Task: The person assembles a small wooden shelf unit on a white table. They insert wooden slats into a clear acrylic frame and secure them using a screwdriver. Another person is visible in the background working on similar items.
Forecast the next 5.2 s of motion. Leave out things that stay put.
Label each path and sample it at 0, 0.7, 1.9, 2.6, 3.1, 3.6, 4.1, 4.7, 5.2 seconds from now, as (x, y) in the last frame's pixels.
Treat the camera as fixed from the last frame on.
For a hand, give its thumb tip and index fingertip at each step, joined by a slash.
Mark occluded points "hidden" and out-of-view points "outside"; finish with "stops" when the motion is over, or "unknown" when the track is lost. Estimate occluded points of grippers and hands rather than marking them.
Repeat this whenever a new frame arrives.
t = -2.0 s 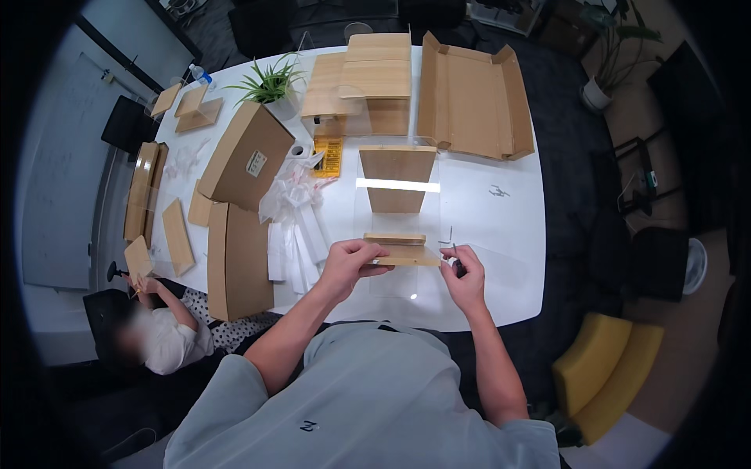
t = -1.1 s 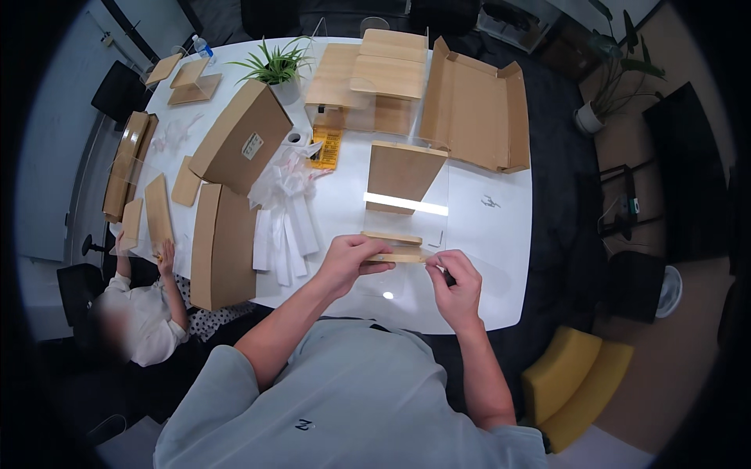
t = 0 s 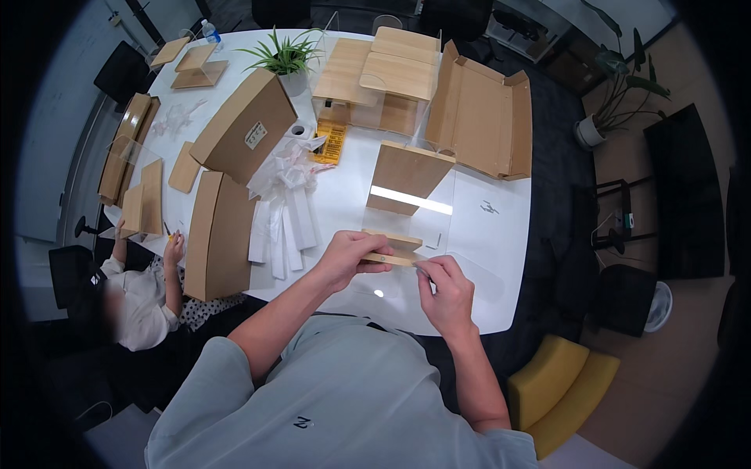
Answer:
black-handled screwdriver: (431, 284) (450, 270) (451, 264) stops
left hand: (383, 237)/(386, 250) (382, 236)/(385, 249) (378, 232)/(393, 249) (379, 266)/(394, 249) (389, 272)/(398, 256) (395, 270)/(404, 256) stops
right hand: (423, 273)/(422, 264) (431, 275)/(445, 250) (427, 265)/(432, 257) (430, 263)/(435, 256) (426, 266)/(431, 260) (430, 264)/(432, 259) (427, 264)/(429, 258) (430, 259)/(430, 258) (440, 257)/(439, 260)

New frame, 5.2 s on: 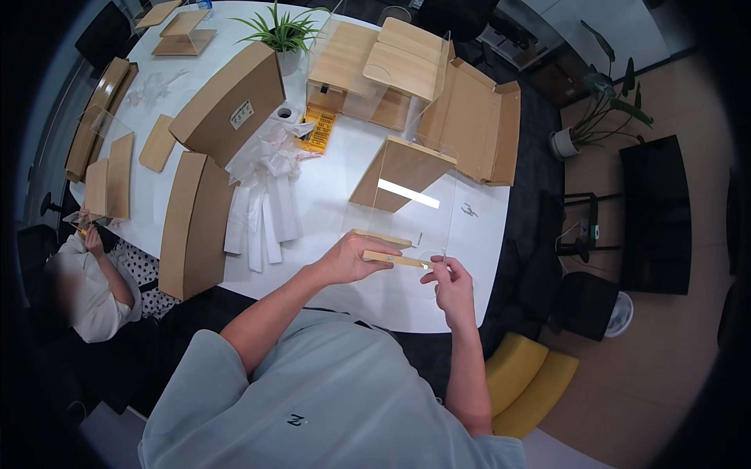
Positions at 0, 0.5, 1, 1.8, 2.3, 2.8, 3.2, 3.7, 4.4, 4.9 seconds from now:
black-handled screwdriver: (446, 266) (458, 290) (442, 285) (444, 272) (448, 264) (440, 263) (450, 262) (442, 258) (442, 258) (451, 263)
right hand: (436, 261)/(432, 263) (462, 294)/(461, 284) (452, 294)/(451, 287) (459, 277)/(462, 277) (465, 271)/(468, 272) (459, 271)/(461, 268) (461, 268)/(467, 266) (462, 276)/(458, 269) (465, 274)/(461, 267) (458, 267)/(454, 265)

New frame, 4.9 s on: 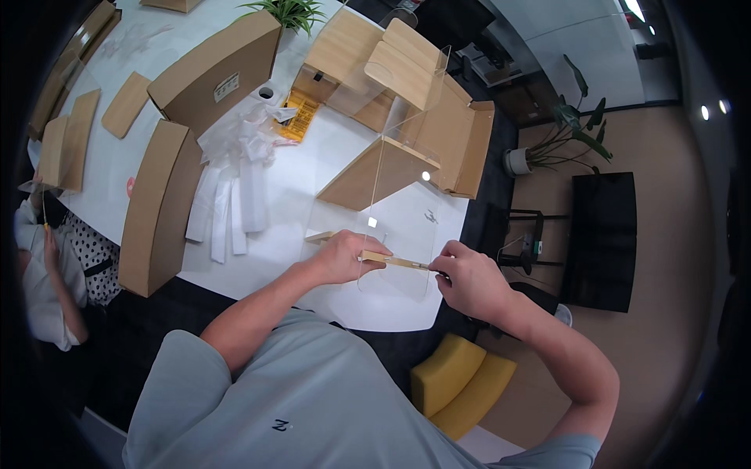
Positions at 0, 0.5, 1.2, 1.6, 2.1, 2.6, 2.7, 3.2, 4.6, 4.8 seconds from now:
black-handled screwdriver: (439, 272) (435, 269) (428, 262) (437, 265) (430, 260) (432, 261) (431, 260) (438, 268) (433, 258) (437, 258)

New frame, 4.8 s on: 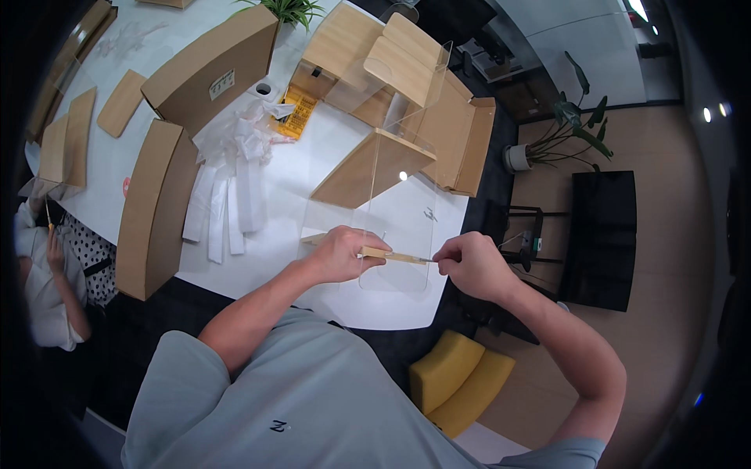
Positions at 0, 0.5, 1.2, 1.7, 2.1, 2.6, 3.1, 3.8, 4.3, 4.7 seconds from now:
right hand: (447, 266)/(441, 263) (452, 281)/(445, 275) (448, 274)/(450, 273) (438, 268)/(434, 264) (445, 275)/(448, 272) (441, 270)/(439, 268) (439, 274)/(433, 272) (440, 273)/(436, 270) (449, 270)/(450, 266) (446, 273)/(446, 269)

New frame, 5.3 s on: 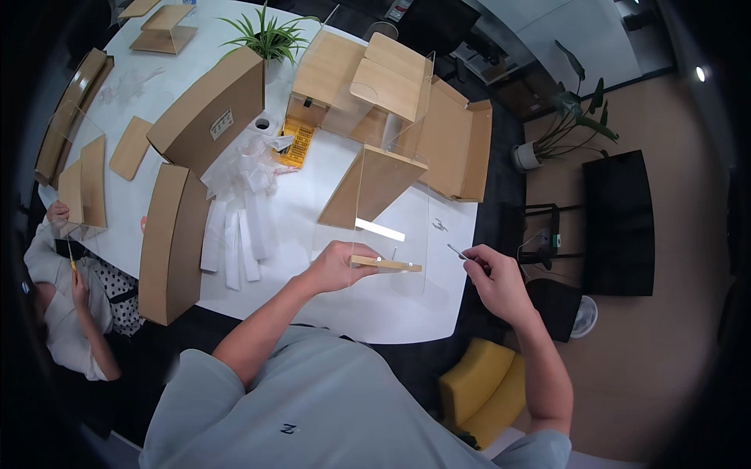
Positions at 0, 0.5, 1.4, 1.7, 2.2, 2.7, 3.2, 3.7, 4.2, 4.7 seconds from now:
wood and clear acrylic shelf unit: (372, 217) (372, 216) (356, 212) (364, 213) (379, 219) (393, 236) (385, 242) (347, 241) (338, 231) (312, 230)
black-handled screwdriver: (466, 258) (430, 284) (420, 262) (416, 253) stops
left hand: (374, 272)/(381, 261) (358, 267)/(364, 257) (332, 273)/(340, 262) (335, 267)/(336, 256) (381, 274)/(381, 260) (324, 281)/(310, 253) (313, 265)/(316, 260) (275, 244)/(278, 240) (263, 229)/(264, 225) (246, 229)/(246, 227)
right hand: (469, 266)/(466, 260) (425, 283)/(424, 282) (406, 250)/(408, 243) (378, 290)/(389, 256) (423, 239)/(413, 252) (456, 258)/(453, 274) (452, 279)/(450, 293) (399, 283)/(399, 293) (384, 279)/(379, 284) (359, 273)/(344, 277)

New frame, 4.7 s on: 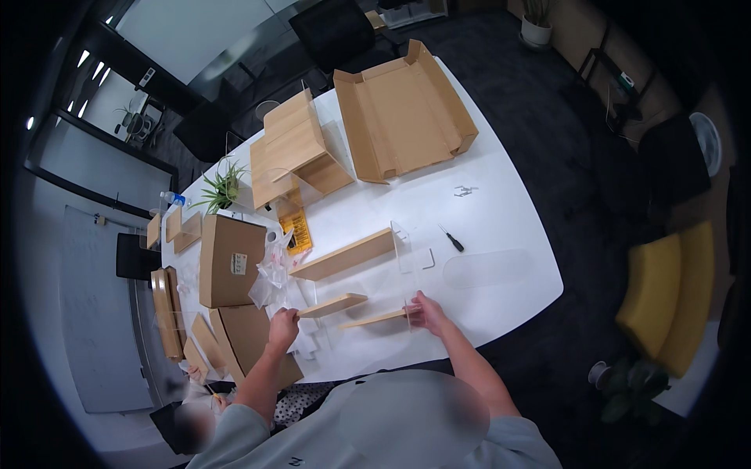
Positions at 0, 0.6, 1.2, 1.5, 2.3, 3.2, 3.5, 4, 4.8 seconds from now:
wood and clear acrylic shelf unit: (350, 285) (357, 285) (364, 286) stops
rounded clear acrylic panel: (487, 269) (487, 269) (487, 269) (487, 269) (487, 267) (491, 263) (457, 258) (385, 290) (376, 287)
left hand: (296, 317)/(297, 315) (308, 321)/(309, 320) (315, 319)/(317, 318) (320, 322)/(316, 316) (352, 308)/(349, 299) (347, 316)/(340, 299) (357, 321)/(353, 307) (371, 347)/(374, 338) (384, 347)/(380, 331)
right hand: (418, 292)/(410, 302) (423, 295)/(431, 295) (410, 319)/(408, 317) (423, 319)/(420, 317) (476, 284)/(482, 256) (510, 279)/(511, 274) (466, 281)/(466, 274) (384, 292)/(383, 286) (386, 293)/(385, 287)

